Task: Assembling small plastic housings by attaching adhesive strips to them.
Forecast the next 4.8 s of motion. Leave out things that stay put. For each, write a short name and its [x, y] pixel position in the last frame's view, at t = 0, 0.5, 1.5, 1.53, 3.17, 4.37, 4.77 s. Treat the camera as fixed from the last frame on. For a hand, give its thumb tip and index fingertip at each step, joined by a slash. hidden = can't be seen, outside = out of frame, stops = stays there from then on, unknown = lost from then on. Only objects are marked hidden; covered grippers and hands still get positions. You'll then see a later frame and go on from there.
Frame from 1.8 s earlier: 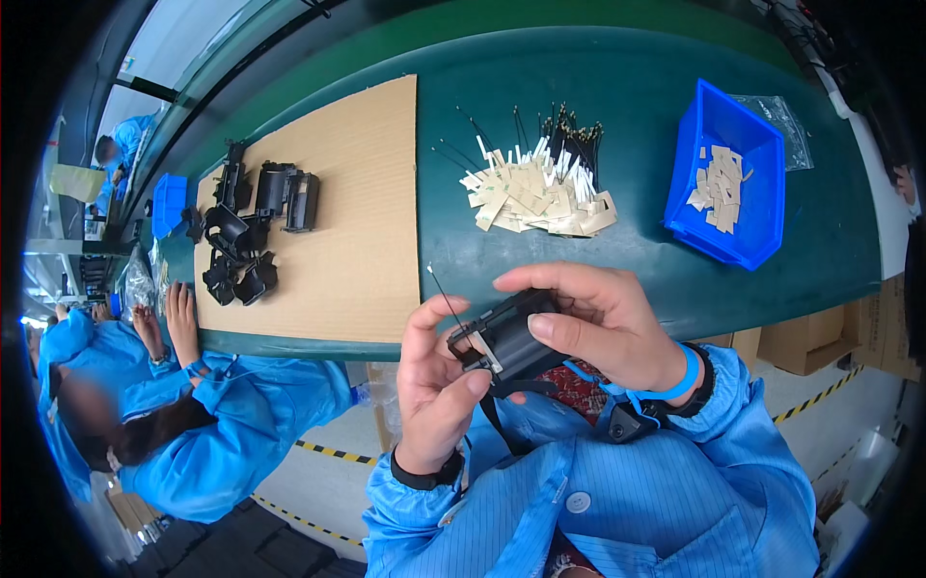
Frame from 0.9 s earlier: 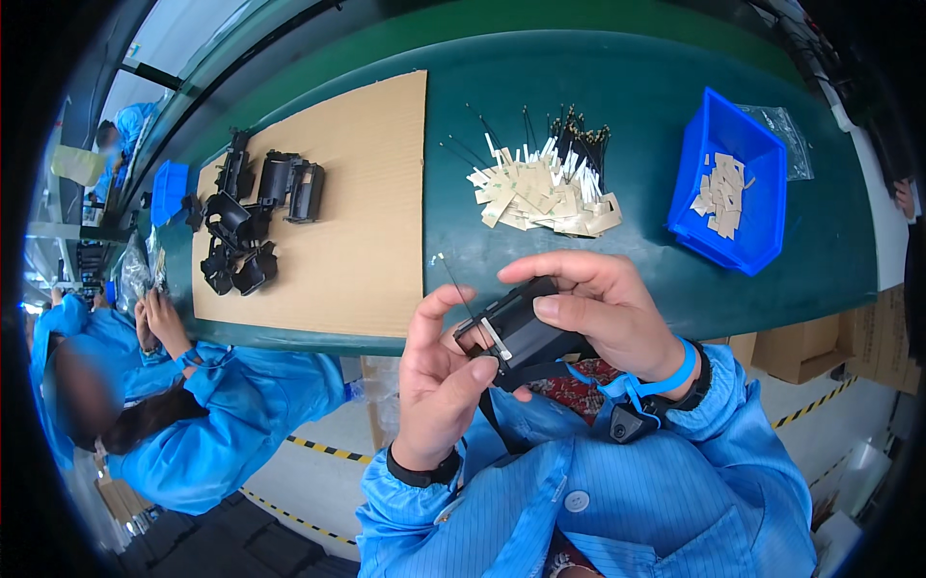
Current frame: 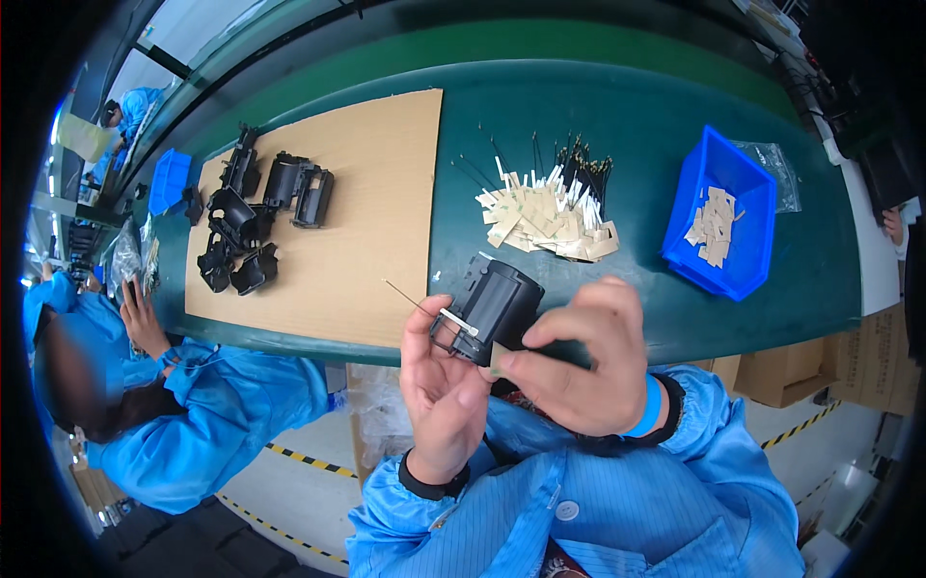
black plastic housing: [492, 308] [457, 306] [544, 315] [548, 315] [547, 320] [532, 310] [418, 96]
tan backing paper piece: [498, 361] [469, 363] hidden hidden hidden hidden hidden
left hand: [484, 372]/[435, 291] [472, 382]/[398, 312] [536, 383]/[470, 282] [539, 381]/[474, 282] [559, 392]/[487, 302] [542, 387]/[467, 282] [406, 128]/[368, 91]
right hand: [528, 375]/[524, 361] [499, 368]/[501, 345] [748, 232]/[758, 219] [723, 262]/[738, 240] [579, 346]/[601, 333] [517, 356]/[541, 243] [593, 220]/[598, 183]

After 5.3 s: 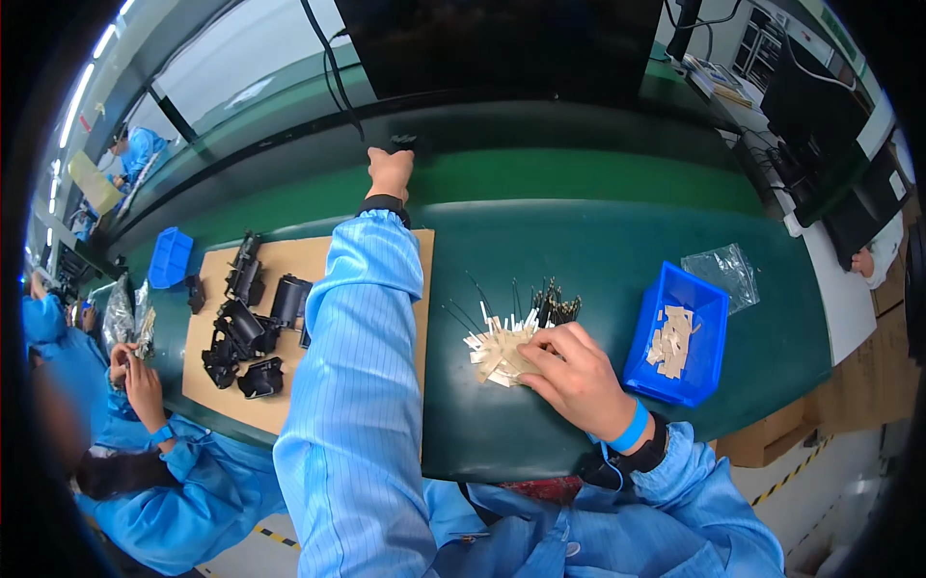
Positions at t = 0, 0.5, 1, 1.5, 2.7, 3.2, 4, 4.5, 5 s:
black plastic housing: [401, 144] [279, 263] stops
adhesive antenna strip with wire: hidden hidden [522, 357] [515, 456] [540, 484] [525, 475] [482, 490] [476, 510] [479, 511]
tan backing paper piece: hidden hidden hidden hidden [548, 480] [696, 339] hidden hidden hidden
left hand: [413, 149]/[391, 146] [396, 198]/[396, 160] [504, 470]/[516, 439] [508, 466]/[539, 446] [526, 493]/[528, 481] [526, 497]/[537, 489] [489, 499]/[481, 493] [472, 517]/[467, 514] [474, 517]/[459, 516]
right hand: [532, 376]/[532, 353] [534, 374]/[532, 359] [535, 358]/[533, 353] [533, 463]/[520, 455] [553, 468]/[547, 465] [704, 341]/[705, 333] [515, 490]/[505, 475] [501, 510]/[486, 472] [480, 511]/[475, 502]

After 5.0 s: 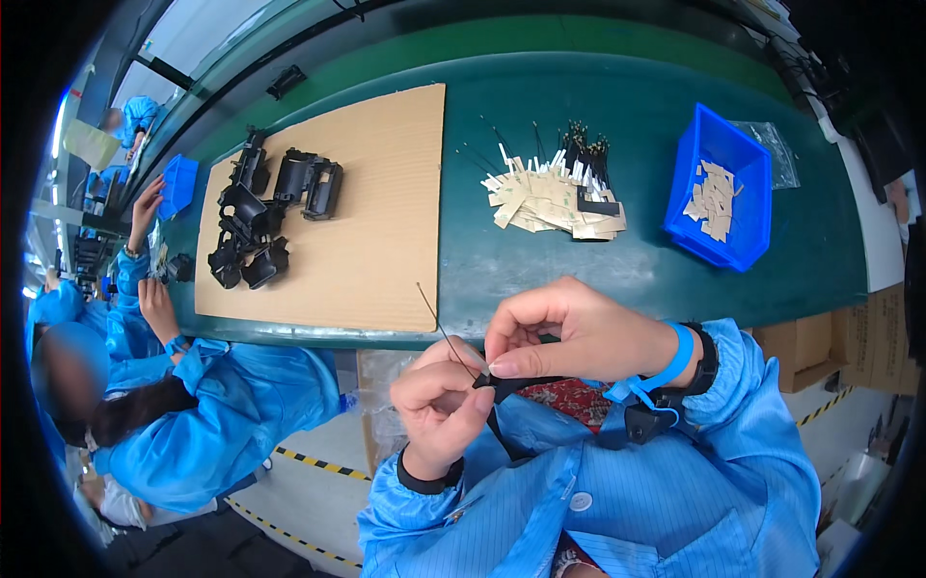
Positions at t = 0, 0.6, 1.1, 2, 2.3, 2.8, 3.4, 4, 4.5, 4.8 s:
black plastic housing: [323, 191] [323, 191] [348, 180] [515, 313] [535, 350] [521, 320] [523, 310] [518, 314] stops
adhesive antenna strip with wire: [499, 383] [513, 285] [534, 235] [585, 334] [586, 349] [540, 336] [518, 342] [512, 349] stops
left hand: [493, 392]/[476, 393] [441, 294]/[430, 290] [349, 206]/[347, 207] [517, 367]/[525, 307] [539, 399]/[491, 290] [537, 381]/[472, 309] [537, 373]/[476, 287] [532, 376]/[471, 296] [522, 381]/[469, 298] [524, 378]/[471, 296]
right hand: [500, 378]/[494, 371] [522, 283]/[530, 277] [541, 225]/[542, 226] [595, 316]/[589, 300] [595, 330]/[591, 322] [555, 329]/[563, 315] [539, 342]/[552, 336] [537, 343]/[546, 341] stops

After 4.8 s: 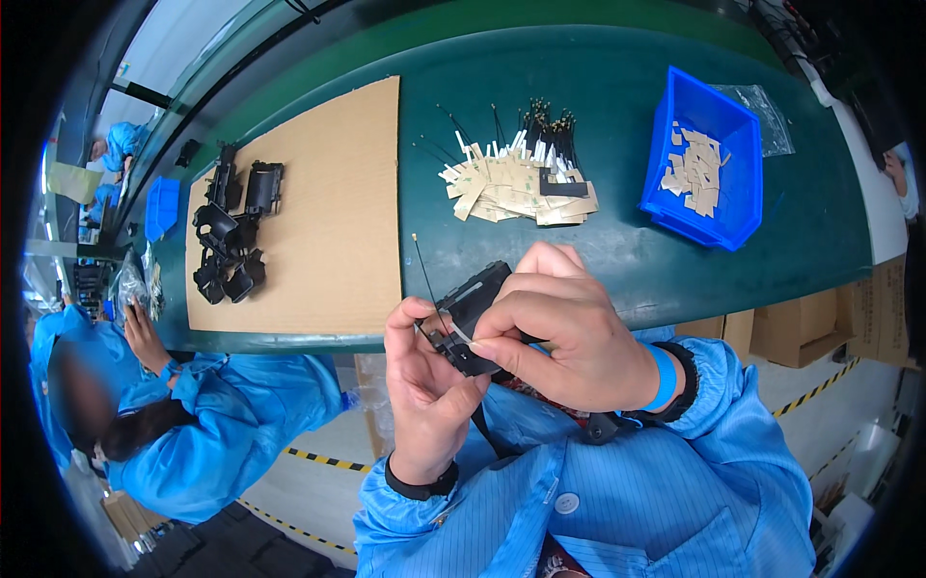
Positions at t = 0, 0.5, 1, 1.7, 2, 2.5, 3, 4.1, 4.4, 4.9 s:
adhesive antenna strip with wire: [463, 351] [464, 347] [464, 347] [466, 345] [467, 345] [466, 347] [460, 337] [450, 337] stops
left hand: [487, 381]/[427, 298] [487, 379]/[427, 297] [485, 381]/[428, 298] [481, 374]/[430, 295] [484, 362]/[432, 298] [477, 360]/[429, 297] [469, 364]/[434, 290] [437, 344]/[420, 287] stops
right hand: [488, 346]/[501, 342] [489, 343]/[498, 337] [490, 342]/[499, 337] [491, 342]/[511, 340] [492, 341]/[514, 343] [493, 343]/[515, 344] [525, 309]/[539, 305] [516, 312]/[496, 254] [515, 316]/[495, 260] [514, 331]/[495, 277]

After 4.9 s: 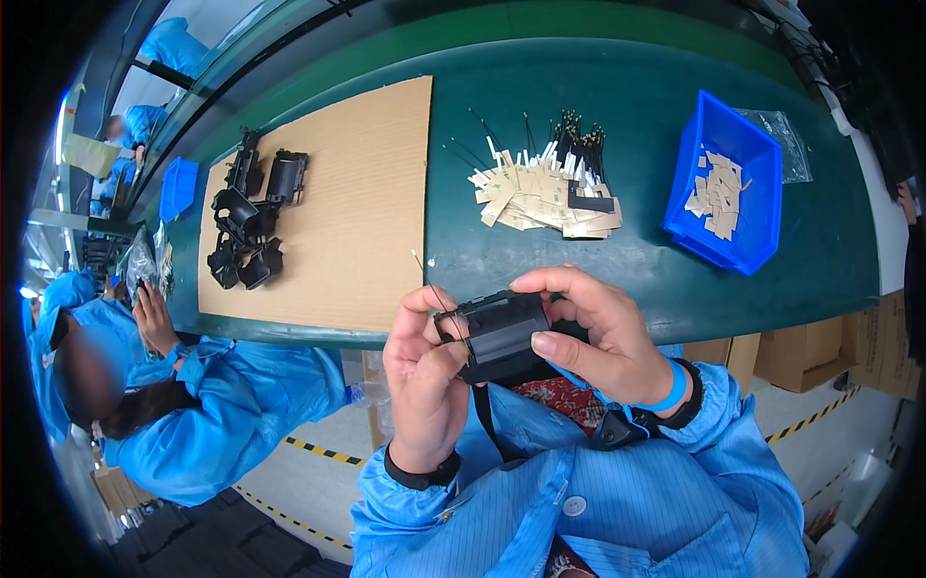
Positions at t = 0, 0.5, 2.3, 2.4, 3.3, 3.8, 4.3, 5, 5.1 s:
black plastic housing: [496, 337] [499, 336] [462, 302] [460, 303] [442, 303] [445, 307] [457, 300] [503, 311] [512, 303]
adhesive antenna strip with wire: [473, 347] [477, 348] [446, 330] [444, 331] [436, 346] [446, 352] [454, 342] [486, 342] [499, 333]
left hand: [461, 347]/[448, 298] [470, 350]/[442, 292] [469, 354]/[412, 284] [463, 360]/[410, 285] [457, 376]/[392, 331] [468, 380]/[401, 345] [477, 376]/[407, 328] [481, 378]/[428, 298] [506, 370]/[443, 287]
right hand: [536, 339]/[521, 285] [542, 339]/[524, 286] [506, 353]/[509, 335] [505, 360]/[503, 345] [484, 360]/[480, 341] [487, 365]/[488, 344] [509, 347]/[521, 334] [658, 283]/[679, 252] [558, 364]/[573, 328]

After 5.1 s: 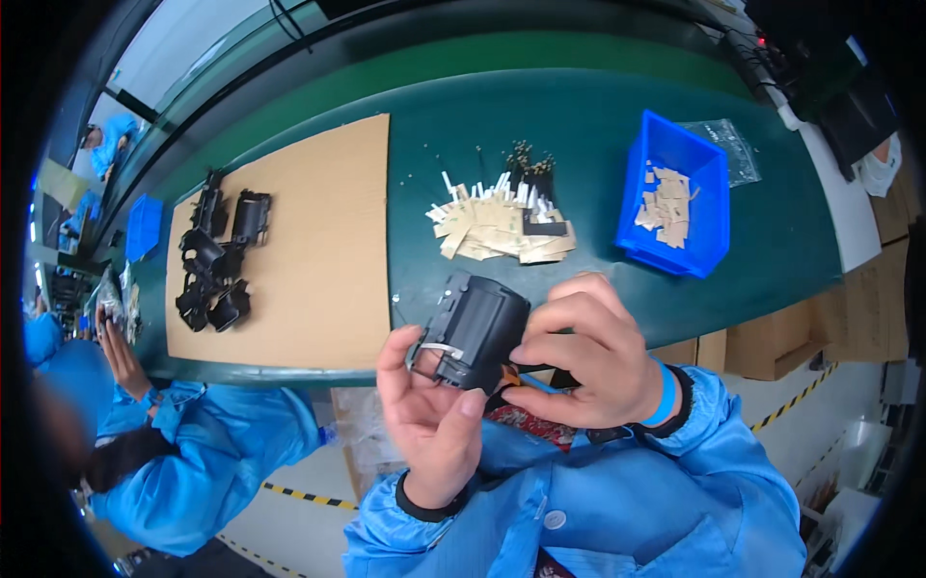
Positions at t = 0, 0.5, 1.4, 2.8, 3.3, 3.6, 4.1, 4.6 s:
black plastic housing: [473, 332] [467, 338] [458, 334] [317, 113] [344, 58] [332, 64] [306, 79] [271, 103]
adhesive antenna strip with wire: [463, 363] [456, 370] [448, 368] [289, 115] hidden hidden hidden hidden
left hand: [474, 396]/[405, 323] [483, 397]/[409, 331] [478, 394]/[407, 335] [310, 136]/[286, 82] [357, 41]/[335, 42] [339, 64]/[300, 58] [331, 66]/[315, 42] [380, 287]/[402, 266]
right hand: [524, 386]/[534, 350] [504, 366]/[522, 352] [496, 350]/[513, 334] [545, 258]/[543, 224] [521, 259]/[516, 228] [476, 276]/[458, 235] [477, 231]/[471, 225] [486, 218]/[486, 219]

